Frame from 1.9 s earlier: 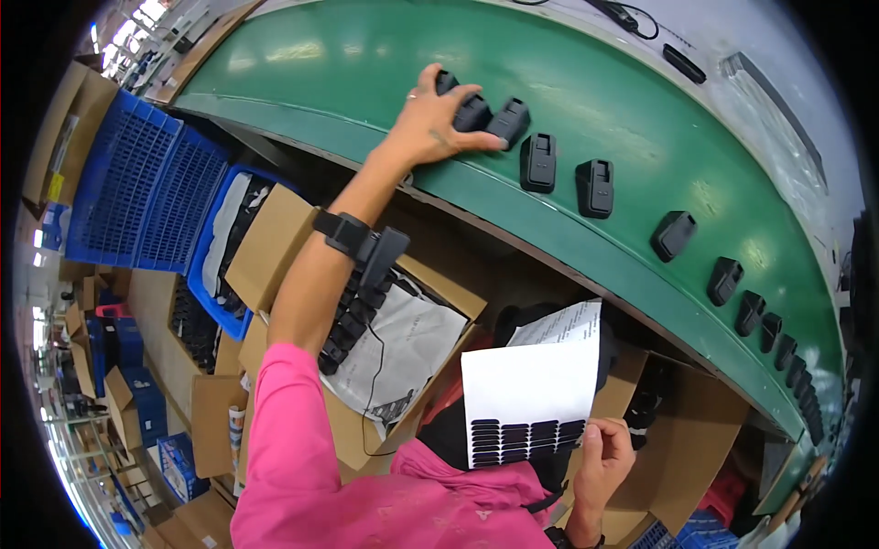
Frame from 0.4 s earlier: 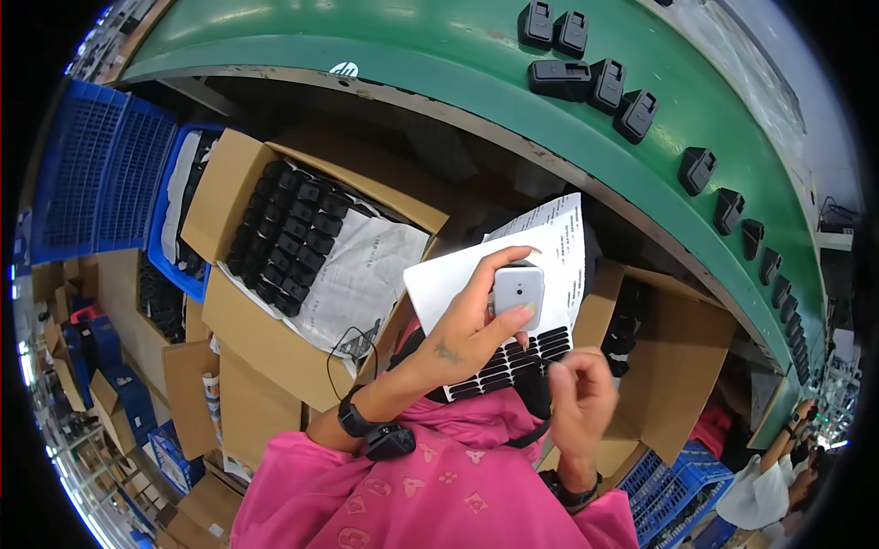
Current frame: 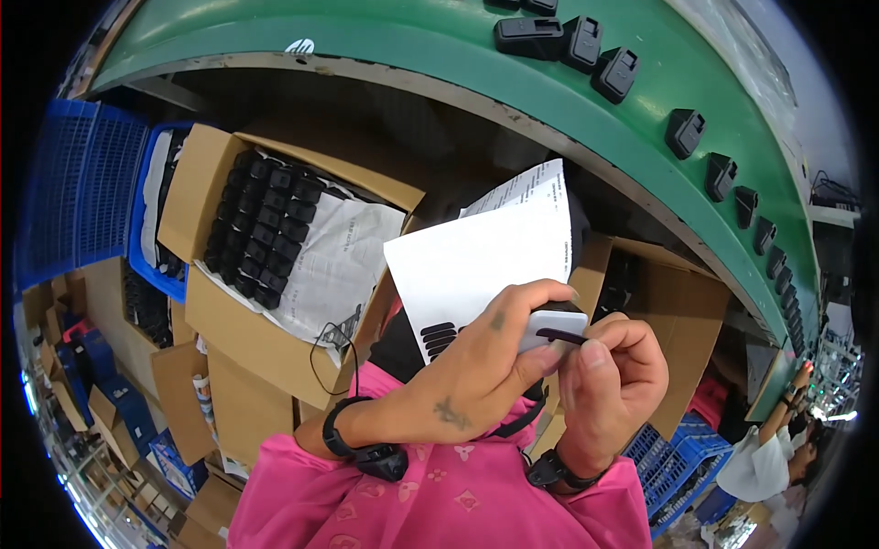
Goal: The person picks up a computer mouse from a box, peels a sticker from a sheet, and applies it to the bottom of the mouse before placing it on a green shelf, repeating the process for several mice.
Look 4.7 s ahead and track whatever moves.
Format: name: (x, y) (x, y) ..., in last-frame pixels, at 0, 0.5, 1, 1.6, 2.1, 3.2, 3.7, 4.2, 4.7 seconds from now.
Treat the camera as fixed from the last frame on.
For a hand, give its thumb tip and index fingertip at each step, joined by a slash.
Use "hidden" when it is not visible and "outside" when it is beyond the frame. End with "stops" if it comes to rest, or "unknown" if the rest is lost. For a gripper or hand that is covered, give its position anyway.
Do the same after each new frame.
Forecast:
black mouse with grey base: (552, 329) (557, 332) (559, 335) (543, 339) (532, 372) (541, 235) (515, 287) (551, 328) (554, 330)
black strip sticker: (560, 335) (562, 328) (562, 330) (548, 322) hidden hidden hidden hidden hidden
black strip sticker: hidden hidden hidden hidden hidden hidden (597, 313) (572, 323) (573, 324)
left hand: (554, 354)/(560, 294) (559, 351)/(560, 291) (558, 359)/(566, 296) (553, 347)/(550, 295) (530, 387)/(541, 314) (560, 252)/(552, 203) (540, 309)/(541, 265) (554, 348)/(559, 300) (563, 345)/(557, 302)
right hand: (595, 342)/(597, 349) (594, 336)/(597, 341) (590, 337)/(597, 341) (611, 327)/(601, 343) (549, 379)/(562, 358) (472, 334)/(477, 315) (609, 327)/(624, 324) (594, 337)/(609, 324) (594, 339)/(611, 327)

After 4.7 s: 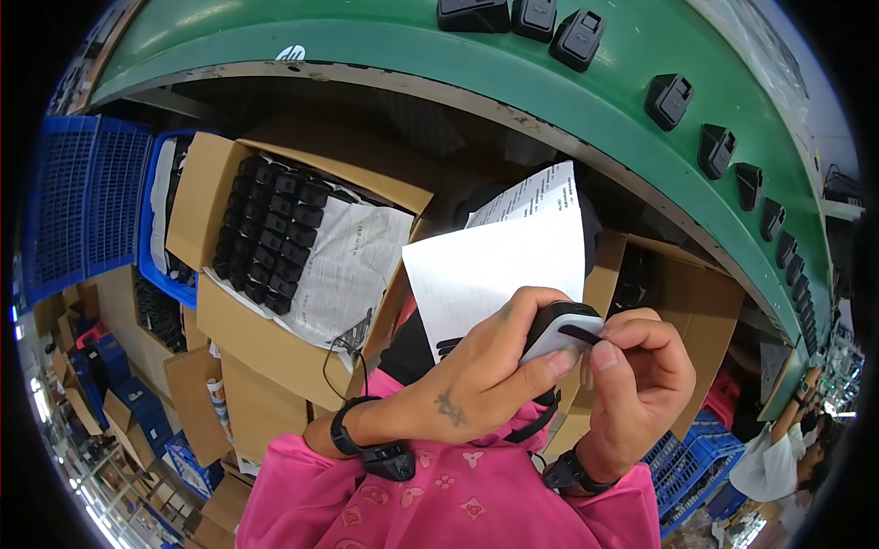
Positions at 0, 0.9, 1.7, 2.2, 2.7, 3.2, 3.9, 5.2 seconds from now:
black mouse with grey base: (560, 336) (563, 343) (515, 331) (299, 318) (290, 312) (294, 316) stops
black mouse: (534, 15) (534, 15) (534, 15) (534, 15) (534, 15) (534, 15) outside outside
black mouse: (577, 40) (577, 40) (577, 40) (577, 40) (577, 40) (577, 40) (585, 34) (563, 20)
black strip sticker: (578, 334) (579, 335) (536, 292) hidden hidden hidden hidden hidden
left hand: (568, 355)/(563, 307) (565, 365)/(564, 308) (500, 310)/(536, 283) (319, 311)/(293, 318) (310, 310)/(291, 319) (310, 268)/(294, 258) outside outside
right hand: (600, 349)/(617, 337) (594, 345)/(611, 334) (566, 296)/(558, 304) (578, 268)/(567, 260) (569, 297)/(558, 293) (592, 318)/(586, 312) (579, 325)/(582, 314) (567, 324)/(600, 286)

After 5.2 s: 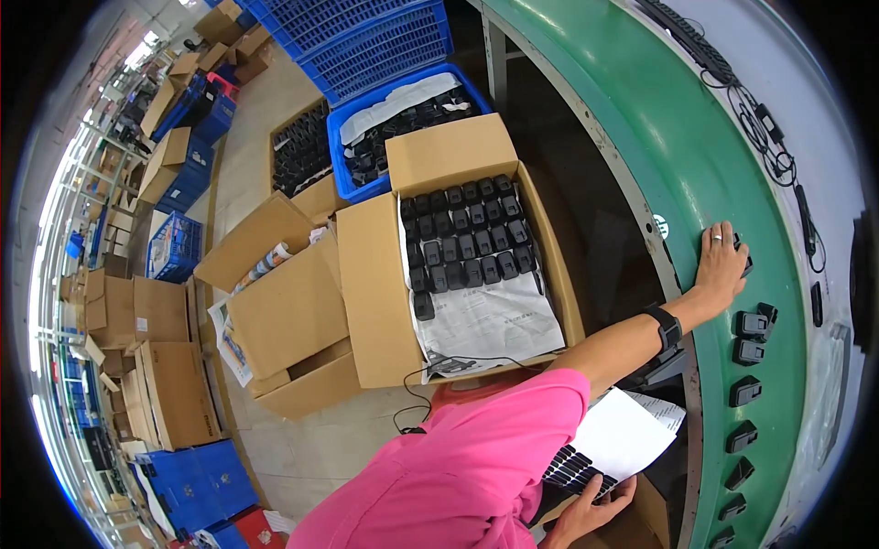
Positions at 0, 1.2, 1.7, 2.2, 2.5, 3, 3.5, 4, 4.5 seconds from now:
black mouse with grey base: (735, 251) (653, 448) (653, 456) (638, 498) (635, 506) (635, 505) (635, 506) (632, 485) (668, 474)
black strip sticker: hidden hidden hidden (636, 507) (635, 509) (635, 506) (629, 508) (631, 476) hidden
left hand: (743, 282)/(739, 246) (651, 440)/(658, 434) (645, 454)/(656, 442) (626, 504)/(644, 484) (621, 514)/(642, 494) (619, 514)/(644, 492) (622, 516)/(643, 492) (637, 491)/(656, 452) (653, 486)/(671, 462)
right hand: (602, 481)/(634, 475) (612, 484)/(625, 485) (612, 500)/(613, 504) (646, 517)/(641, 518) (641, 521)/(642, 519) (645, 519)/(637, 523) (636, 518)/(633, 521) (610, 508)/(604, 505) (617, 500)/(638, 493)

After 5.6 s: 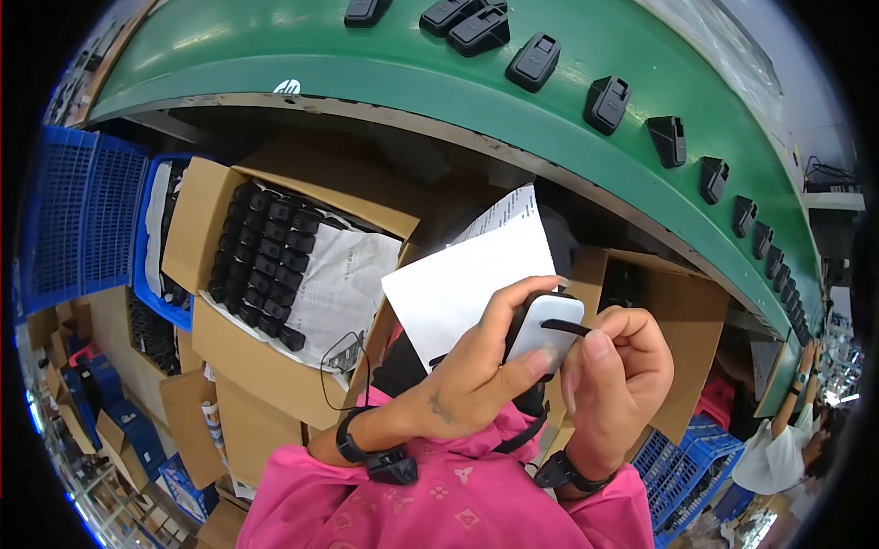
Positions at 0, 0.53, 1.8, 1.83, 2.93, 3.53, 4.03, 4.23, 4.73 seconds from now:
black mouse with grey base: (544, 331) (552, 343) (378, 330) (329, 328) (300, 328) hidden hidden hidden (300, 330)
black mouse with grey base: (364, 10) (364, 10) (364, 10) (364, 10) (364, 10) (364, 10) (315, 2) (411, 310) (497, 314)
left hand: (544, 356)/(545, 277) (551, 376)/(554, 299) (377, 354)/(342, 310) (344, 339)/(309, 315) (274, 319)/(262, 322) (282, 204)/(275, 200) outside (443, 330)/(381, 210) (500, 336)/(502, 279)
right hand: (593, 337)/(597, 338) (597, 343)/(599, 343) (499, 336)/(490, 330) (492, 337)/(483, 332) (519, 347)/(512, 341) (540, 348)/(537, 346) (515, 359)/(539, 328) (518, 361)/(539, 339) (565, 379)/(572, 380)

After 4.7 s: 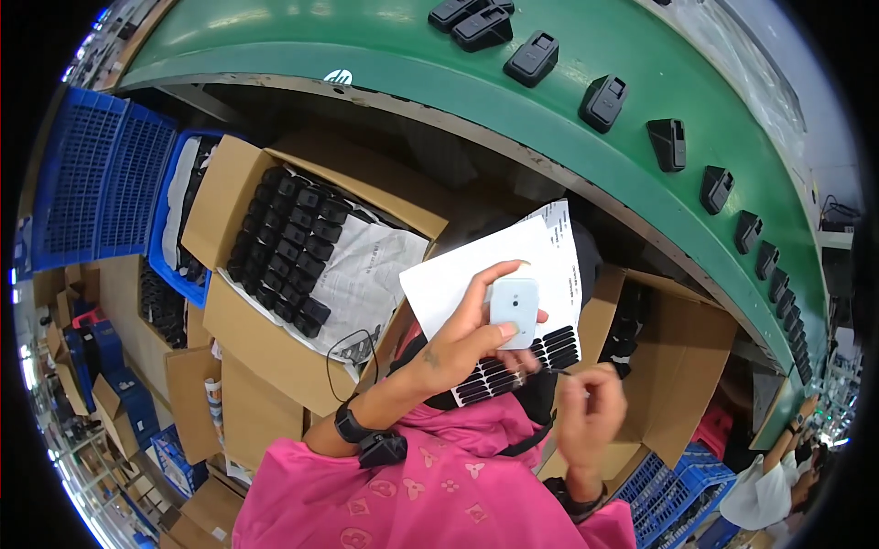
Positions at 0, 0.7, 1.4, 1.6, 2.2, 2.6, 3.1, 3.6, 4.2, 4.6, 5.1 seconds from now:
black mouse with grey base: (512, 312) (567, 374) (572, 375) (573, 376) (576, 375) (571, 365) (541, 405) (575, 290) (570, 304) (569, 303) (579, 341)
black strip sticker: hidden (583, 373) (584, 366) (585, 367) (584, 370) (578, 351) (571, 334) (566, 320) (556, 333) (553, 332) hidden
left hand: (514, 331)/(520, 278) (561, 393)/(577, 334) (568, 392)/(580, 336) (570, 393)/(583, 336) (571, 399)/(586, 337) (568, 384)/(578, 328) (540, 418)/(559, 344) (574, 285)/(581, 257) (539, 258)/(588, 269) (543, 275)/(575, 261) (580, 357)/(578, 311)
right hand: (572, 379)/(579, 381) (610, 379)/(609, 378) (611, 375)/(612, 374) (612, 374)/(614, 376) (608, 371)/(612, 372) (634, 354)/(632, 365) (551, 396)/(560, 385) (521, 393)/(537, 372) (519, 380)/(530, 379) (525, 378)/(535, 376) (648, 377)/(644, 383)

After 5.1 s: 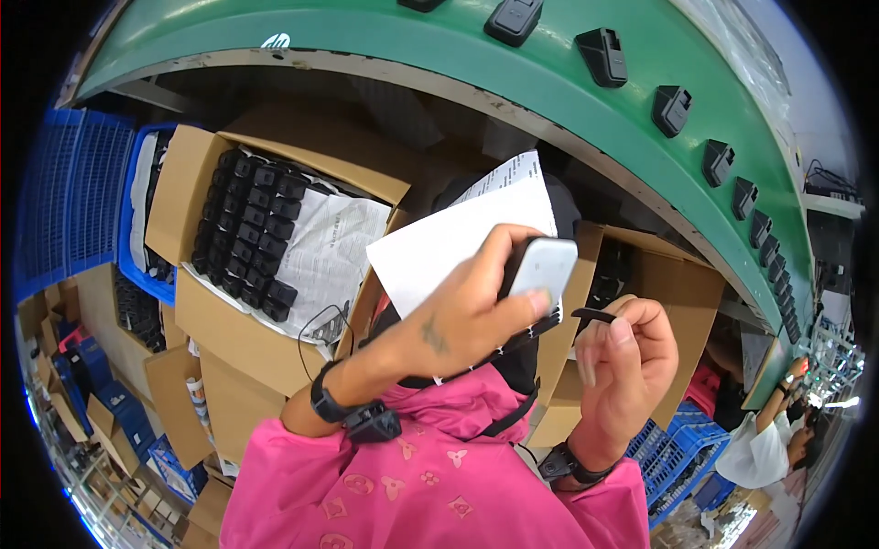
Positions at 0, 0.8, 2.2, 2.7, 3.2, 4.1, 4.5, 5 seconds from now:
black mouse with grey base: (540, 277) (547, 322) (530, 324) (507, 324) (492, 319) (297, 282) (294, 287) hidden
black strip sticker: hidden hidden (517, 372) (496, 370) (484, 369) hidden hidden hidden
black strip sticker: (593, 314) (559, 319) (538, 291) (521, 282) (505, 277) hidden hidden hidden
left hand: (544, 295)/(539, 248) (552, 342)/(544, 285) (522, 312)/(545, 291) (472, 278)/(537, 277) (454, 286)/(499, 274) (303, 271)/(294, 288) (278, 279)/(273, 294) (347, 100)/(321, 65)
right hand: (624, 316)/(621, 324) (596, 322)/(599, 323) (576, 285)/(571, 293) (565, 279)/(553, 285) (566, 295)/(548, 294) (625, 291)/(612, 292) (625, 296)/(612, 298) (600, 308)/(591, 310)

